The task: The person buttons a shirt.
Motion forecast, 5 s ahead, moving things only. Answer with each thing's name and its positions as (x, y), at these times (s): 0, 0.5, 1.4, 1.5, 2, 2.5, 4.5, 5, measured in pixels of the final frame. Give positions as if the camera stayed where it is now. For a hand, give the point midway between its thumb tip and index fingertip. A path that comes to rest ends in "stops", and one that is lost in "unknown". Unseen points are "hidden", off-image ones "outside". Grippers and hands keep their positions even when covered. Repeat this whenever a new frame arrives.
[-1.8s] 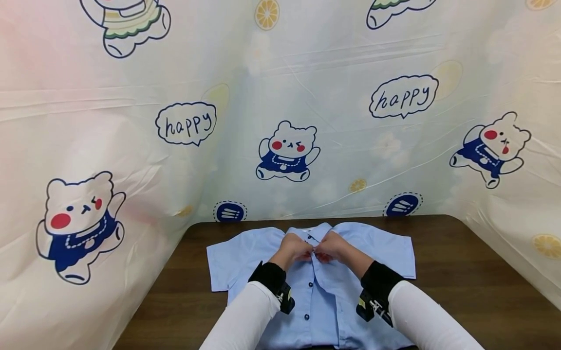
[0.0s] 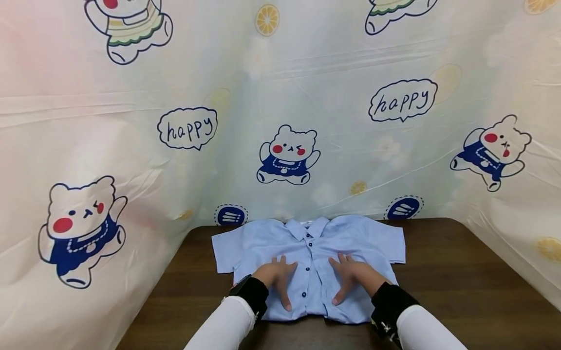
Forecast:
left hand: (286, 285) (287, 269) (297, 267) (298, 265) (303, 266) (301, 263) (298, 268) (284, 303)
right hand: (325, 280) (321, 264) (313, 263) (312, 265) (308, 263) (307, 264) (312, 267) (333, 294)

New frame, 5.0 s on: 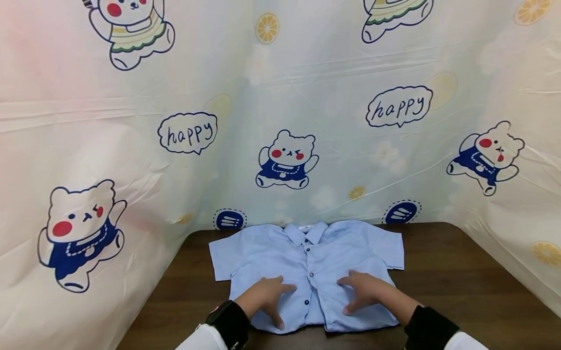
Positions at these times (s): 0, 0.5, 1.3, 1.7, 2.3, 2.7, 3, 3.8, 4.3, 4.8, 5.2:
left hand: (283, 307) (286, 302) (296, 301) (297, 301) (303, 292) (303, 291) (304, 291) (302, 295) (302, 299) unknown
right hand: (333, 298) (326, 294) (314, 299) (312, 295) (306, 292) (307, 291) (306, 288) (306, 298) (306, 301) (314, 299) (354, 291)

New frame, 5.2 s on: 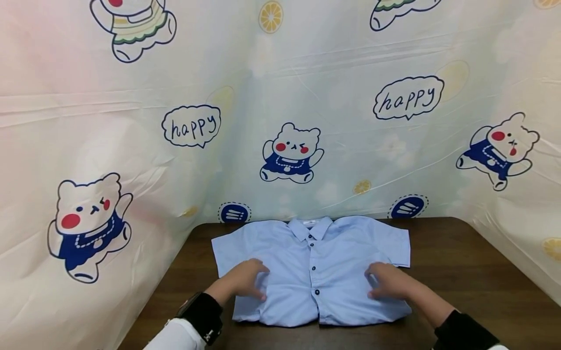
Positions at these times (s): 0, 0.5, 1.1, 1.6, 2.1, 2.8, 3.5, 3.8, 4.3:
left hand: (257, 287) (249, 293) (229, 305) (241, 298) (236, 267) (226, 252) (237, 240) (236, 244) (262, 309)
right hand: (358, 286) (363, 289) (390, 303) (380, 293) (387, 269) (393, 256) (373, 240) (371, 243) (332, 309)

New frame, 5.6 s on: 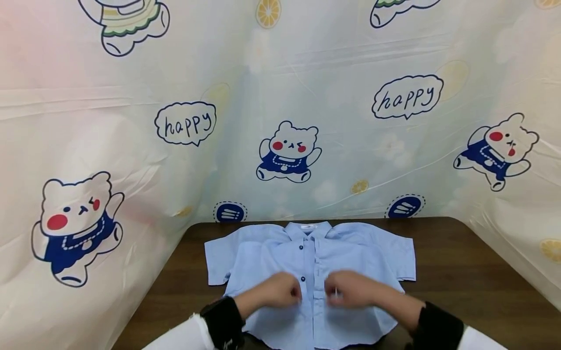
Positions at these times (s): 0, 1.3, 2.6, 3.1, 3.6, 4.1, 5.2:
left hand: (290, 302) (289, 249) (299, 250) (299, 248) (300, 249) (294, 257) (293, 281)
right hand: (321, 300) (310, 248) (303, 249) (302, 252) (304, 250) (307, 252) (313, 277)

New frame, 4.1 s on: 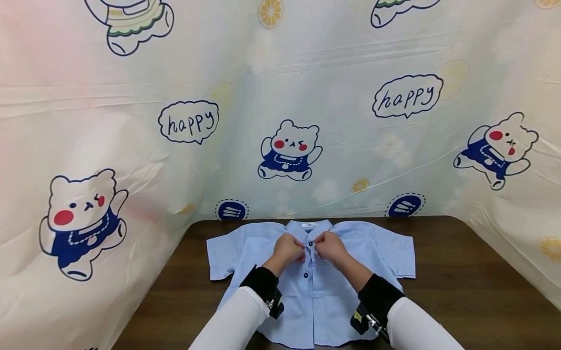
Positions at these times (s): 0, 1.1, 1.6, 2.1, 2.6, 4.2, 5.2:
left hand: (295, 254) (294, 278) (304, 272) (307, 270) (305, 269) (292, 277) (241, 282)
right hand: (308, 250) (313, 274) (311, 272) (311, 272) (307, 272) (319, 278) (370, 278)

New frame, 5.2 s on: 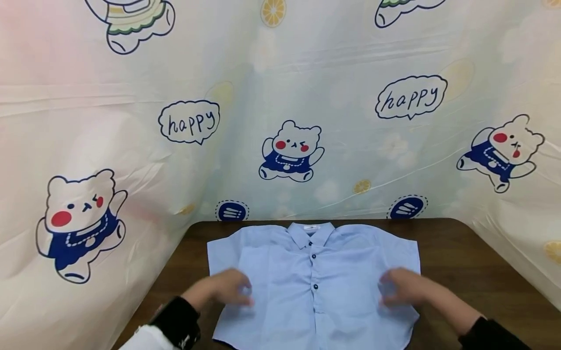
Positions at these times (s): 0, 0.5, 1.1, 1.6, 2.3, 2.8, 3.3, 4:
light blue short-sleeved shirt: (316, 286) (315, 284) (313, 259) (316, 269) (317, 283) stops
left hand: (242, 285) (246, 256) (236, 227) (228, 298) (244, 284) (250, 281) unknown
right hand: (372, 281) (364, 254) (371, 223) (389, 299) (374, 280) (366, 277) (358, 243) (354, 248)

